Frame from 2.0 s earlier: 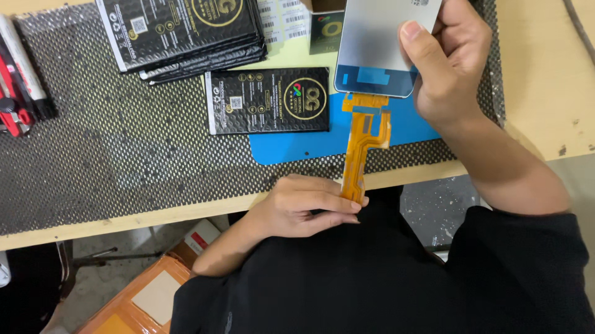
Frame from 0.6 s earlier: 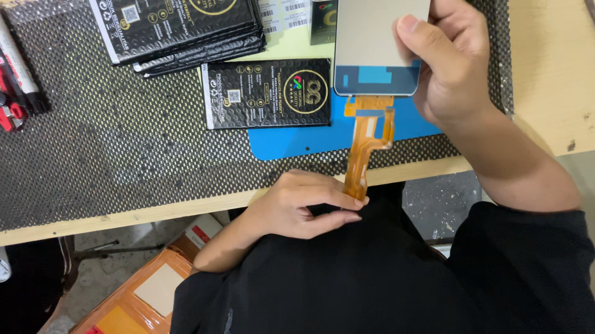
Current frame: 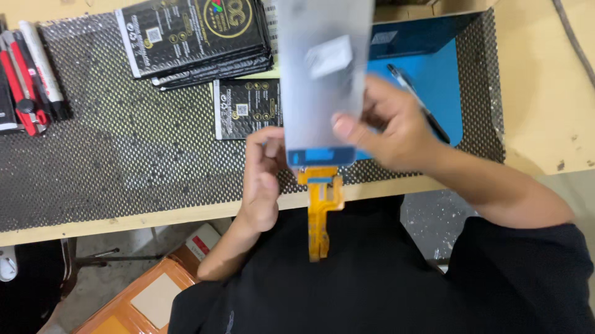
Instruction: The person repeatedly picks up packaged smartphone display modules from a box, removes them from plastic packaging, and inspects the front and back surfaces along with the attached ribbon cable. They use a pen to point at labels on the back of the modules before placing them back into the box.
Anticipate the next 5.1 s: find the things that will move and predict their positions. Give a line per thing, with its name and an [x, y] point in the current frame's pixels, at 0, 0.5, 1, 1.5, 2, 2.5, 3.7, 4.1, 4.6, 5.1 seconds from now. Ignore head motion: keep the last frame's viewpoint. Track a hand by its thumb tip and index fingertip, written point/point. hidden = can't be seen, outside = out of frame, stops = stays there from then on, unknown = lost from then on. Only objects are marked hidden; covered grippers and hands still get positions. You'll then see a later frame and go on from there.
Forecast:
phone display module with orange ribbon cable: [324, 74] [192, 95] [193, 110] [185, 117] [184, 115] [182, 117] [338, 110] [330, 109] [298, 150] [296, 141]
black OG bubble pouch: [260, 109] [263, 115] [234, 167] stops
small white barcode sticker: hidden hidden [255, 110] [255, 110] [255, 110] [255, 110] [345, 128] [331, 126] [316, 155] [314, 146]
left hand: [269, 177]/[285, 137] [203, 154]/[202, 139] [193, 154]/[200, 144] [187, 160]/[195, 153] [187, 158]/[194, 149] [184, 159]/[189, 150] [331, 164]/[323, 151] [323, 164]/[313, 140] [303, 151]/[292, 121] [301, 151]/[287, 120]
right hand: [336, 123]/[327, 109] [306, 146]/[290, 126] [296, 129]/[286, 118] [255, 109]/[255, 104] [252, 100]/[250, 105] [269, 121]/[248, 111] [353, 120]/[347, 96] [338, 130]/[382, 67] [338, 147]/[328, 129] [424, 124]/[424, 96]

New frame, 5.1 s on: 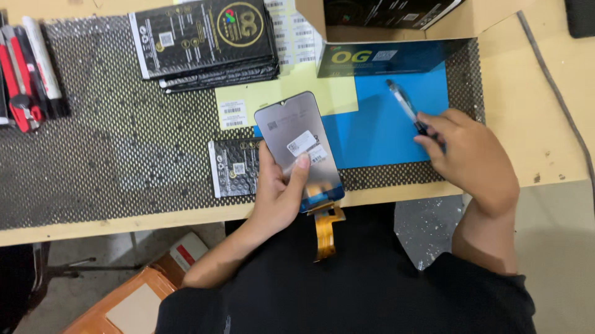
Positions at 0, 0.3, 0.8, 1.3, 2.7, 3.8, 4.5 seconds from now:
phone display module with orange ribbon cable: [299, 150] [292, 150] [288, 163] [292, 164] [292, 166] [293, 165] [306, 167]
black and clear pen: [416, 116] [455, 168] [374, 195] [377, 191] [371, 196] [386, 194] hidden
small white barcode sticker: [316, 156] [307, 153] [307, 167] [306, 169] [305, 171] [307, 170] [317, 174]
left hand: [304, 160]/[290, 131] [295, 162]/[283, 136] [304, 178]/[282, 150] [313, 179]/[292, 148] [308, 182]/[288, 151] [312, 183]/[293, 152] [299, 176]/[298, 137]
right hand: [417, 139]/[416, 114] [409, 159]/[427, 167] [315, 180]/[333, 181] [330, 158]/[347, 180] [325, 159]/[341, 182] [336, 159]/[356, 185] [359, 164]/[358, 74]

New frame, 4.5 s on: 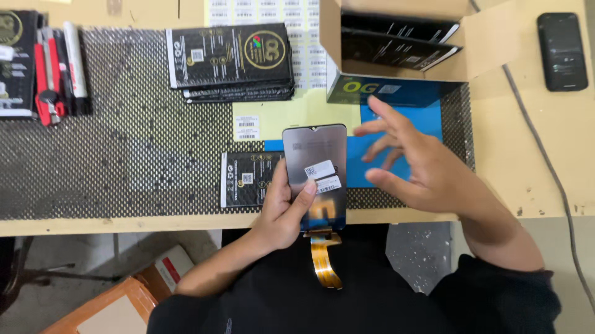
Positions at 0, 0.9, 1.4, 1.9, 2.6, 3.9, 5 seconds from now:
phone display module with orange ribbon cable: [317, 178] [391, 88] [386, 88] [378, 95] hidden hidden hidden
black OG bubble pouch: [256, 179] [285, 164] [285, 161] [291, 162] [280, 139] hidden hidden
small white barcode sticker: [327, 185] [394, 100] [389, 102] hidden hidden hidden hidden
black OG bubble pouch: [398, 51] [398, 51] [398, 51] [398, 51] [398, 51] [403, 44] [324, 159]
left hand: [311, 185]/[312, 151] [321, 197]/[294, 134] [328, 174]/[283, 130] [336, 178]/[295, 130] [312, 174]/[280, 105] [331, 198]/[331, 162] [311, 170]/[300, 139]
right hand: [368, 177]/[373, 99] [448, 65]/[456, 32] [447, 75]/[465, 42] [429, 87]/[447, 56] [345, 155]/[333, 134] [438, 56]/[430, 58] [380, 168]/[354, 157]

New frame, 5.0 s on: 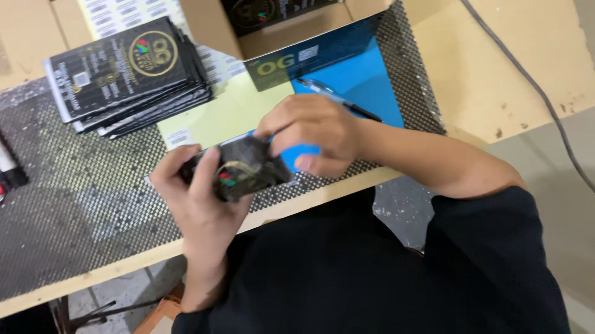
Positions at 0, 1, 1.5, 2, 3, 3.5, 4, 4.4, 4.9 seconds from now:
black OG bubble pouch: [232, 169] [232, 158] [210, 165] stops
phone display module with orange ribbon cable: hidden [318, 66] [262, 129] [243, 117] [242, 97] [248, 104] [245, 104] [246, 101] [272, 81]
left hand: [248, 173]/[212, 151] [264, 204]/[227, 143] [231, 171]/[243, 151] [254, 183]/[245, 163] [261, 191]/[277, 183] [254, 198]/[263, 219] [264, 194]/[277, 185] [276, 187]/[274, 174] [277, 174]/[282, 164]
right hand: [295, 159]/[272, 153] outside/[354, 13] [284, 138]/[277, 138] [283, 158]/[280, 161] [284, 151]/[277, 151] [290, 150]/[285, 151] [292, 149]/[283, 147] [282, 156]/[271, 150] [296, 113]/[290, 116]

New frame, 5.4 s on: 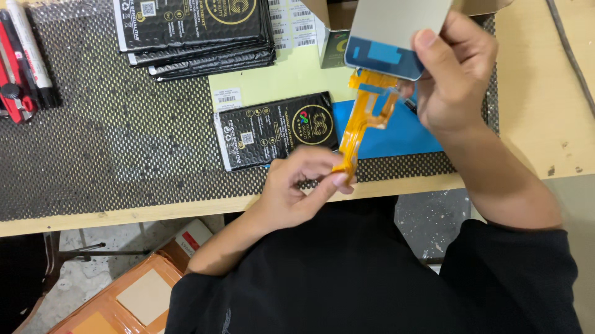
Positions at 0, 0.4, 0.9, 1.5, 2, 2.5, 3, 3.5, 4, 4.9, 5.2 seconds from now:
phone display module with orange ribbon cable: [395, 26] [374, 39] [367, 45] [365, 45] [366, 46] [367, 46] [360, 48] [359, 46] [352, 47] [305, 76] [304, 131]
left hand: [342, 180]/[344, 162] [351, 237]/[356, 221] [349, 238]/[354, 221] [345, 237]/[351, 221] [347, 232]/[354, 220] [345, 236]/[351, 221] [327, 221]/[327, 205] [327, 222]/[327, 209] [324, 224]/[325, 213] [336, 169]/[342, 179] [326, 195]/[327, 207]
right hand: [423, 31]/[411, 48] [398, 56]/[383, 65] [387, 69]/[373, 69] [384, 70]/[370, 71] [385, 71]/[373, 77] [387, 69]/[374, 74] [391, 86]/[369, 83] [383, 83]/[365, 76] [376, 85]/[359, 81] [352, 134]/[333, 133] [363, 175]/[321, 158]

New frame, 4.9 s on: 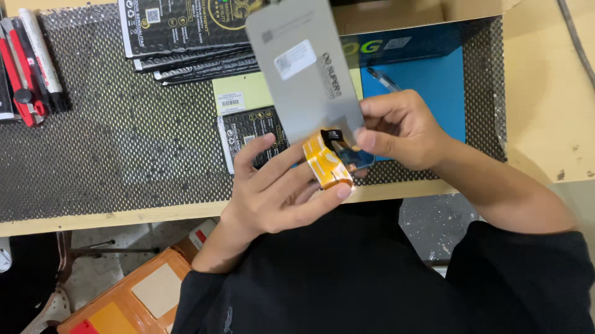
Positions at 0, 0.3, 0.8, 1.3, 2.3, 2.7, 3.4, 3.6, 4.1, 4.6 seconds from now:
phone display module with orange ribbon cable: [310, 82] [308, 137] [312, 146] [282, 150] [349, 92] [268, 60] [284, 67] [296, 69] [298, 75] [294, 82]
clear protective film with OG logo: hidden hidden hidden hidden [348, 95] [307, 153] [383, 138] [378, 149] [368, 163] [366, 166]
left hand: [341, 175]/[347, 185] [330, 201]/[331, 214] [321, 196]/[325, 180] [200, 179]/[218, 152] [333, 160]/[324, 128] [287, 147]/[267, 134] [299, 162]/[266, 128] [298, 165]/[253, 120] [296, 166]/[253, 120] [294, 168]/[257, 123]
right hand: [357, 139]/[338, 138] [368, 181]/[326, 162] [366, 172]/[336, 171] [320, 157]/[320, 124] [373, 86]/[375, 84] [373, 167]/[426, 153] [459, 68]/[456, 64] [460, 99]/[458, 79] [454, 108]/[449, 103] [451, 123]/[443, 111]

